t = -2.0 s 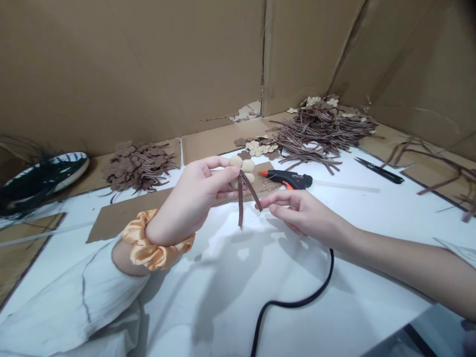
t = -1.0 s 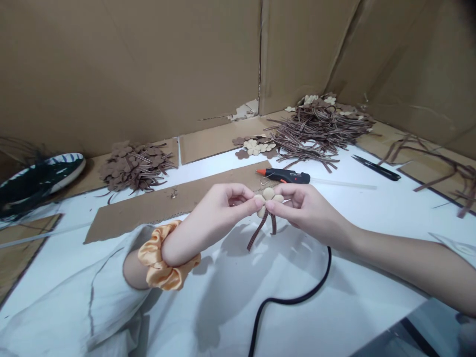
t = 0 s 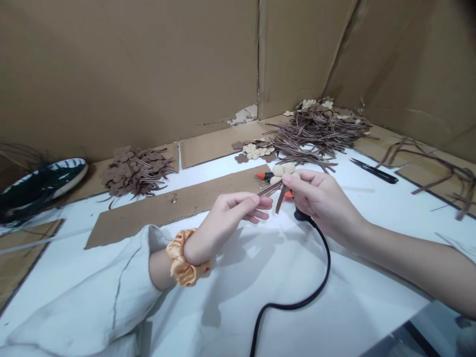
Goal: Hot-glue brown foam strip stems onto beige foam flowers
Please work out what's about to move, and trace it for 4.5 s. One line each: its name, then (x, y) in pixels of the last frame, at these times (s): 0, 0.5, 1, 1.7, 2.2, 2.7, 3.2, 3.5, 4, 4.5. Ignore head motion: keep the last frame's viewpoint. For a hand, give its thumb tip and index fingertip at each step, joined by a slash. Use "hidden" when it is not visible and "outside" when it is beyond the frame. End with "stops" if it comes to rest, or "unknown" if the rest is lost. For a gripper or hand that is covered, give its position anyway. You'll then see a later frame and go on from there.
beige foam flower with brown stems: (283, 177) (271, 206) (268, 198) (250, 200) (247, 192) hidden hidden hidden hidden hidden
black and orange hot glue gun: (272, 178) (272, 178) (272, 178) (272, 178) (272, 178) (272, 178) (286, 185) (289, 184) (287, 181) (288, 175)
left hand: (265, 197)/(273, 207) (265, 198)/(264, 194) (261, 194)/(258, 194) (259, 204)/(248, 188) (246, 191)/(241, 173) (144, 146)/(139, 133) (111, 146)/(110, 144) (151, 119)/(154, 122) (242, 161)/(240, 157) (245, 166)/(245, 166)
right hand: (280, 174)/(299, 193) (263, 214)/(274, 221) (263, 211)/(270, 217) (263, 216)/(262, 207) (258, 211)/(263, 216) (280, 206)/(285, 213) (291, 202)/(316, 216) (283, 197)/(307, 209) (285, 193)/(304, 207) (297, 190)/(308, 198)

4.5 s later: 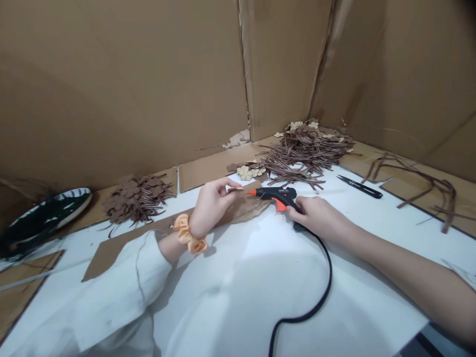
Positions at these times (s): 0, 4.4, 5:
black and orange hot glue gun: (279, 196) (292, 190) (289, 193)
beige foam flower: (237, 189) (230, 207) (230, 207)
right hand: (290, 209)/(300, 218) (283, 202)/(288, 213) (282, 206)/(296, 223)

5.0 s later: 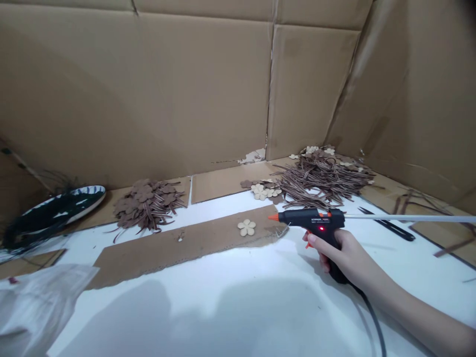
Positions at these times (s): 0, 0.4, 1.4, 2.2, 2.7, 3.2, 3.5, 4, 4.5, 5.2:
black and orange hot glue gun: (316, 221) (317, 221) (307, 241) (306, 245) (305, 245) (306, 245) (306, 245) (307, 248) stops
beige foam flower: (247, 227) (247, 227) (246, 232) (252, 239) (254, 236) stops
right hand: (304, 233)/(318, 256) (307, 230)/(306, 241) (295, 250)/(298, 261) (293, 255)/(294, 262) (293, 257)/(294, 263) (291, 256)/(294, 264) (292, 256)/(294, 262) (294, 258)/(292, 260) (295, 257)/(300, 262) (297, 255)/(310, 271)

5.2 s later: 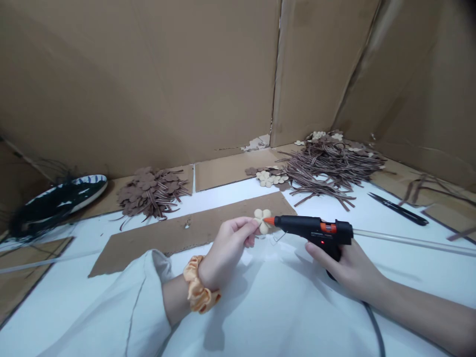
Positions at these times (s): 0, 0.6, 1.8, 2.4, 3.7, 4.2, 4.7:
right hand: (307, 240)/(320, 255) (305, 241)/(308, 248) (305, 241)/(302, 240) (306, 241)/(304, 243) (306, 245)/(302, 240) (305, 247)/(301, 243) (306, 245)/(301, 246)

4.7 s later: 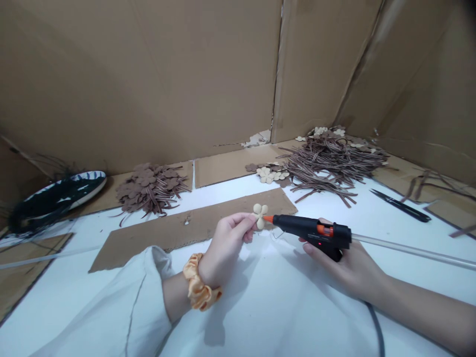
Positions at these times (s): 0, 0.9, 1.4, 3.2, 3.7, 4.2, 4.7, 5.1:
black and orange hot glue gun: (318, 232) (308, 211) (309, 215) (308, 227) stops
beige foam flower: (260, 216) (250, 215) (246, 213) stops
brown foam strip: hidden hidden hidden hidden (323, 168) (299, 160) (266, 212) (261, 214)
left hand: (257, 217)/(261, 229) (247, 211)/(251, 213) (243, 206)/(243, 208) (234, 204)/(236, 202) (235, 204)/(237, 203) (235, 200)/(239, 202) (250, 225)/(249, 215) (252, 226)/(252, 215)
right hand: (306, 242)/(301, 243) (304, 219)/(315, 237) (303, 218)/(327, 240) unknown

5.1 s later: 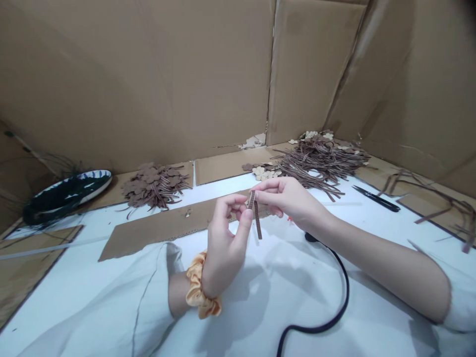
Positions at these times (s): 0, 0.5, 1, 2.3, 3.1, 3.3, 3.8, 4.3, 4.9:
brown foam strip: (254, 202) (255, 199) (255, 200) (263, 196) (262, 197) (260, 194) (259, 202) (260, 208) (262, 214)
left hand: (246, 212)/(246, 203) (245, 209)/(246, 204) (249, 210)/(248, 210) (262, 211)/(261, 221) (256, 207)/(254, 218) (253, 206)/(252, 217) (247, 202)/(249, 203) (251, 198)/(258, 205) (257, 202)/(256, 213)
right hand: (249, 198)/(250, 199) (254, 195)/(251, 192) (251, 190)/(251, 190) (262, 180)/(260, 182) (261, 181)/(263, 180) (262, 181)/(263, 180) (258, 192)/(259, 191) (257, 204)/(257, 181) (256, 206)/(256, 193)

